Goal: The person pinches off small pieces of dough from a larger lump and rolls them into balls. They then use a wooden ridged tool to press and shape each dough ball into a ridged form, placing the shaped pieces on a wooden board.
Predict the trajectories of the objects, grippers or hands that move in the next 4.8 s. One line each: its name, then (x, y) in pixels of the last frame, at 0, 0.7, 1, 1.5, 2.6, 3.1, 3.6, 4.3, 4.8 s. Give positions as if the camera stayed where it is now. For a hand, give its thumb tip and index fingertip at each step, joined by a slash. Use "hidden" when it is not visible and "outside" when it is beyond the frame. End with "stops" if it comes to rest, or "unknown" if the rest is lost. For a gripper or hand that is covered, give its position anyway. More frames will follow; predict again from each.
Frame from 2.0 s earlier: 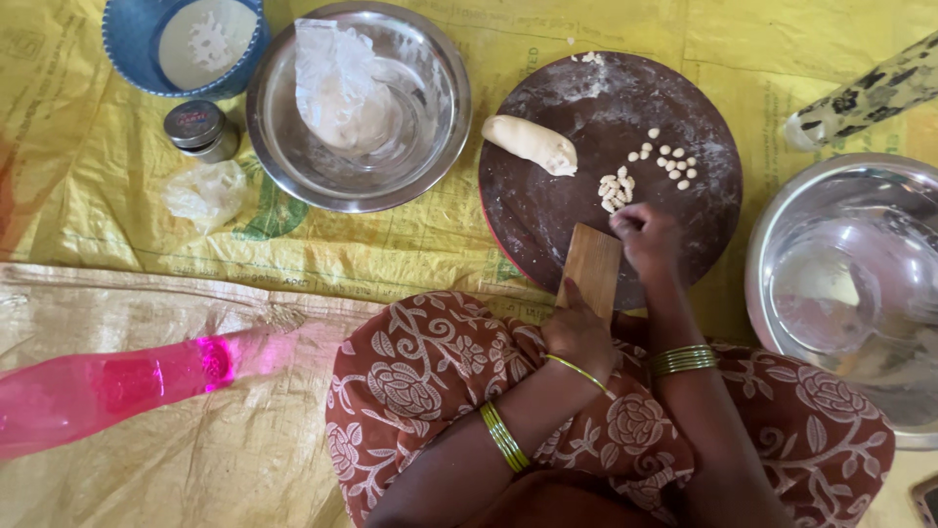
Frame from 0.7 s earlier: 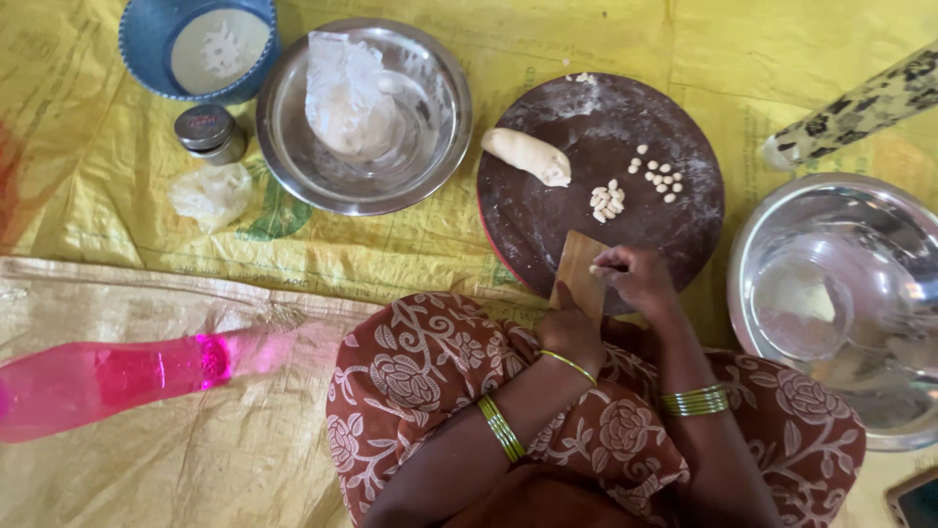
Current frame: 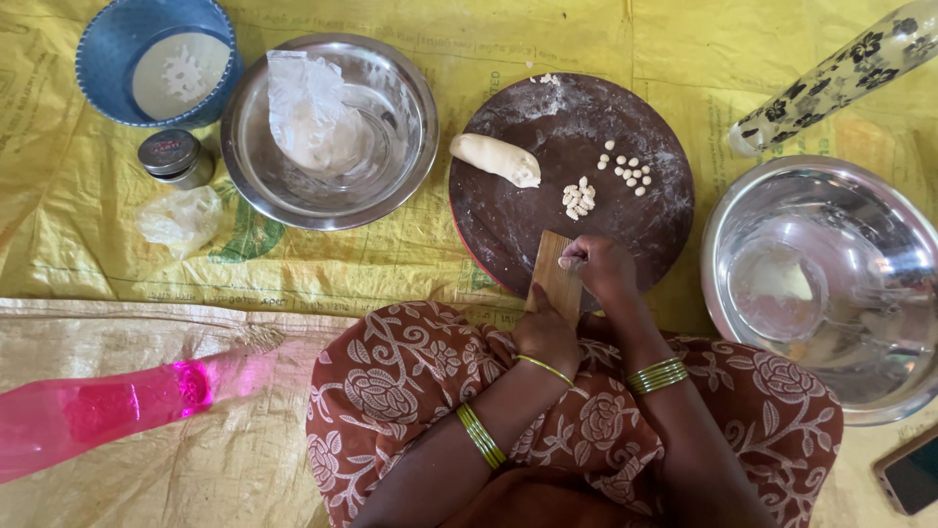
ridged wooden paddle: (555, 276) (562, 272) (558, 268) (555, 253) (553, 228) stops
small dough piece: (564, 263) (573, 238) hidden hidden hidden hidden hidden hidden hidden
left hand: (563, 342)/(547, 306) (569, 335)/(535, 287) (570, 338)/(542, 293) (559, 312)/(526, 262) (544, 278)/(528, 227) (558, 287)/(532, 221) (551, 277)/(530, 220) (548, 280)/(526, 224) (545, 271)/(524, 225)
right hand: (560, 262)/(568, 255) (576, 231)/(580, 228) (565, 233)/(576, 230) (605, 175)/(608, 170) (569, 209)/(569, 201) (563, 200)/(565, 192) (559, 210)/(565, 203) (560, 206)/(573, 197) (566, 190)/(585, 181)

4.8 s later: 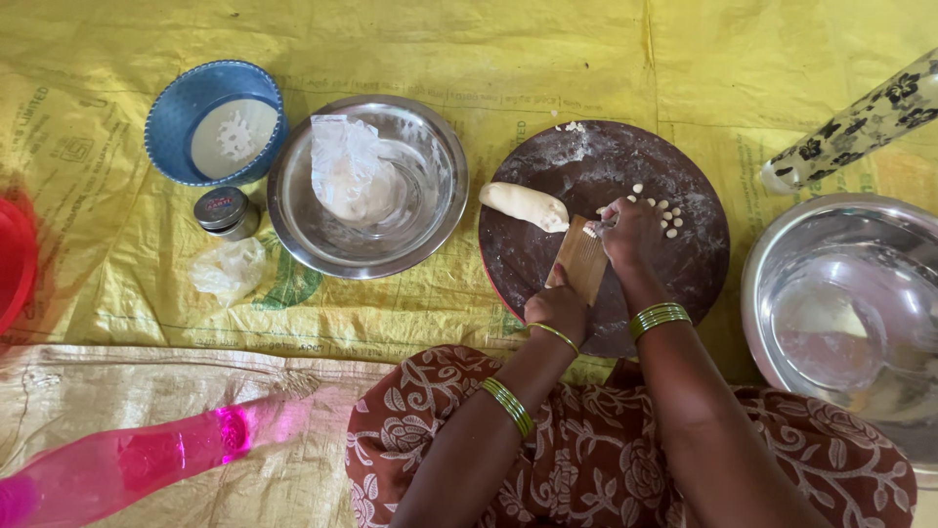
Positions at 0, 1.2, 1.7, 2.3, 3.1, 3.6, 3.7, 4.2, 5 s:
small dough piece: hidden hidden hidden hidden (604, 242) (591, 260) (590, 261) (587, 262) (599, 243)
left hand: (574, 307)/(551, 262) (586, 342)/(571, 308) (587, 313)/(551, 273) (582, 327)/(551, 276) (594, 339)/(572, 298) (601, 339)/(559, 276) (603, 340)/(558, 276) (586, 328)/(554, 277) (597, 342)/(571, 296)
right hand: (591, 227)/(610, 218) (650, 226)/(647, 215) (630, 216)/(638, 210) (658, 207)/(662, 203) (609, 241)/(615, 242) (593, 262)/(598, 258) (590, 263)/(596, 255) (585, 261)/(589, 255) (607, 237)/(611, 235)

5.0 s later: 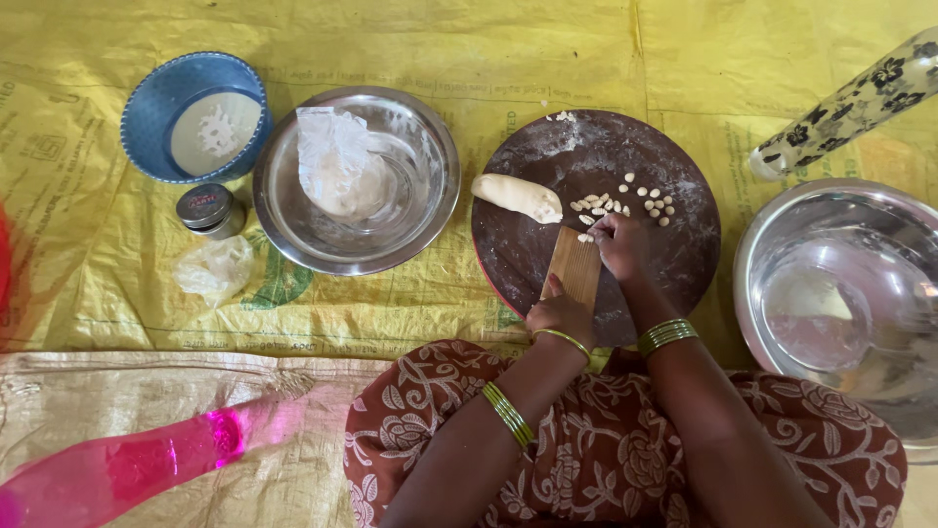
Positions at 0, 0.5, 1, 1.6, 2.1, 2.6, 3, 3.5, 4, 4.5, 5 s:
small dough piece: (663, 221) (663, 221) (663, 221) (658, 227) (658, 229) (588, 250) (580, 261) (572, 262) (578, 250) (587, 234) (582, 237)
left hand: (586, 338)/(559, 292) (590, 341)/(563, 301) (588, 342)/(560, 299) (590, 343)/(563, 303) (590, 344)/(568, 311) (592, 344)/(569, 304) (592, 343)/(564, 296) (571, 325)/(544, 280) (575, 329)/(540, 280) (581, 344)/(567, 311) (585, 350)/(562, 309)
right hand: (593, 231)/(597, 229) (613, 259)/(590, 236) (665, 236)/(674, 226) (656, 226)/(665, 225) (658, 232)/(667, 224) (591, 251)/(592, 245) (580, 261)/(581, 254) (572, 263)/(584, 253) (581, 249)/(596, 239) (603, 240)/(610, 239) (608, 257)/(593, 238)

